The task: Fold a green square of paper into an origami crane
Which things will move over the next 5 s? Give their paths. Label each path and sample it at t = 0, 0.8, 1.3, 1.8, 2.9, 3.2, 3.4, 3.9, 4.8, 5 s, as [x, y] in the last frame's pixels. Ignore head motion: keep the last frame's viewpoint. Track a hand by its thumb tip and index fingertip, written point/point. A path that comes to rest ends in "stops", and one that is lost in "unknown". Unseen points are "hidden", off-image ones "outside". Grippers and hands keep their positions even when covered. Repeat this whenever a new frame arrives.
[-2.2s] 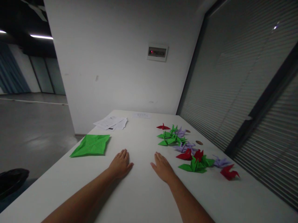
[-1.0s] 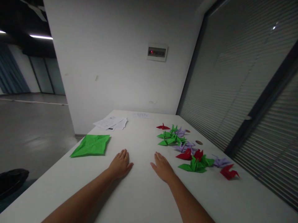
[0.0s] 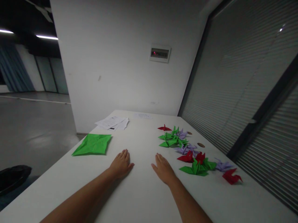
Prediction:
green square paper sheet: [94, 144] [94, 144] [94, 144] [94, 144] [95, 143] [96, 144] [101, 144] [133, 159] [144, 170] [144, 170]
left hand: [133, 163]/[129, 153] [133, 163]/[129, 154] [133, 164]/[129, 153] [133, 163]/[129, 154] [95, 155]/[99, 148] [94, 153]/[95, 155] [102, 154]/[103, 157] [136, 173]/[134, 179] [129, 161]/[124, 166] [131, 168]/[125, 170]
right hand: [152, 164]/[156, 156] [152, 164]/[156, 155] [153, 164]/[155, 155] [152, 164]/[155, 155] [158, 161]/[157, 156] [158, 161]/[157, 156] [158, 162]/[156, 157] [158, 161]/[156, 157] [157, 163]/[159, 167] [154, 165]/[156, 168]

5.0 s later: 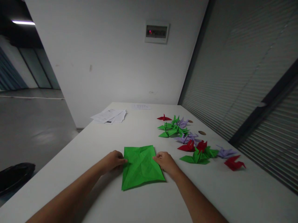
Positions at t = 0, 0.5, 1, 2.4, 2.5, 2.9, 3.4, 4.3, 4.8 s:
left hand: [129, 162]/[122, 165] [126, 162]/[123, 160] [127, 160]/[123, 160] [125, 156]/[122, 157] [125, 155]/[122, 156] [124, 156]/[125, 156] [128, 159]/[132, 155] [133, 172]/[141, 159] [134, 171]/[135, 157]
right hand: [153, 157]/[156, 161] [155, 161]/[156, 161] [153, 160]/[157, 160] [155, 158]/[156, 157] [155, 158]/[155, 157] [158, 159]/[155, 158] [153, 159]/[154, 161] [131, 172]/[133, 156] [135, 172]/[141, 155]

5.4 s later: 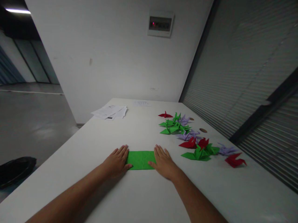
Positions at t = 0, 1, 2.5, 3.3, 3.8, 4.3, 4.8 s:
left hand: [132, 165]/[129, 151] [140, 171]/[141, 154] [130, 152]/[130, 145] [135, 162]/[138, 153] [135, 163]/[136, 151] [134, 160]/[131, 148] [133, 159]/[131, 149]
right hand: [148, 161]/[154, 148] [150, 157]/[154, 147] [156, 152]/[159, 146] [141, 163]/[142, 148] [141, 168]/[144, 151] [150, 164]/[153, 149] [153, 158]/[155, 146]

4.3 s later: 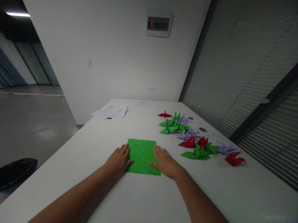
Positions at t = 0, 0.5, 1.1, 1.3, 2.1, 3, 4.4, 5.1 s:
green square paper sheet: [142, 155] [141, 156] [141, 155] [142, 155] [142, 153] [144, 167] [143, 158] [141, 159]
left hand: [133, 160]/[130, 148] [132, 158]/[130, 148] [129, 156]/[128, 147] [128, 156]/[129, 146] [124, 151]/[124, 141] [125, 151]/[131, 152] [135, 165]/[141, 157] [133, 165]/[138, 153]
right hand: [149, 163]/[152, 148] [152, 157]/[154, 145] [155, 154]/[156, 149] [155, 154]/[155, 151] [156, 154]/[156, 154] [160, 159]/[155, 160] [134, 169]/[137, 152] [142, 162]/[145, 149]

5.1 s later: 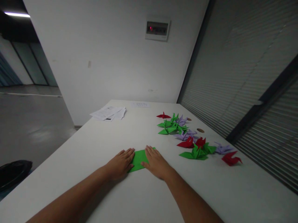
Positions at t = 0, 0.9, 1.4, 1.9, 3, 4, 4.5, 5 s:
green square paper sheet: [140, 159] [141, 159] [141, 158] [142, 158] [143, 156] [141, 152] [141, 156] [140, 155]
right hand: [141, 162]/[144, 149] [149, 156]/[151, 146] unknown

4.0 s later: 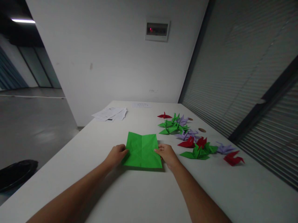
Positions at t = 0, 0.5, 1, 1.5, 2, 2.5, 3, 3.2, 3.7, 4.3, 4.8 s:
left hand: [127, 150]/[125, 154] [129, 157]/[131, 153] [133, 160]/[135, 151] [133, 160]/[135, 150] [133, 160]/[134, 151] [133, 160]/[134, 151] [132, 155]/[131, 152] [130, 160]/[131, 149] [127, 161]/[130, 147] [126, 155]/[129, 152] [125, 146]/[123, 147]
right hand: [153, 149]/[154, 150] [154, 155]/[157, 157] [143, 158]/[144, 146] [136, 164]/[141, 150] [144, 160]/[150, 148] [147, 159]/[152, 147] [147, 159]/[148, 148] [150, 157]/[149, 147] [150, 160]/[148, 149] [152, 153]/[151, 153] [157, 146]/[159, 149]

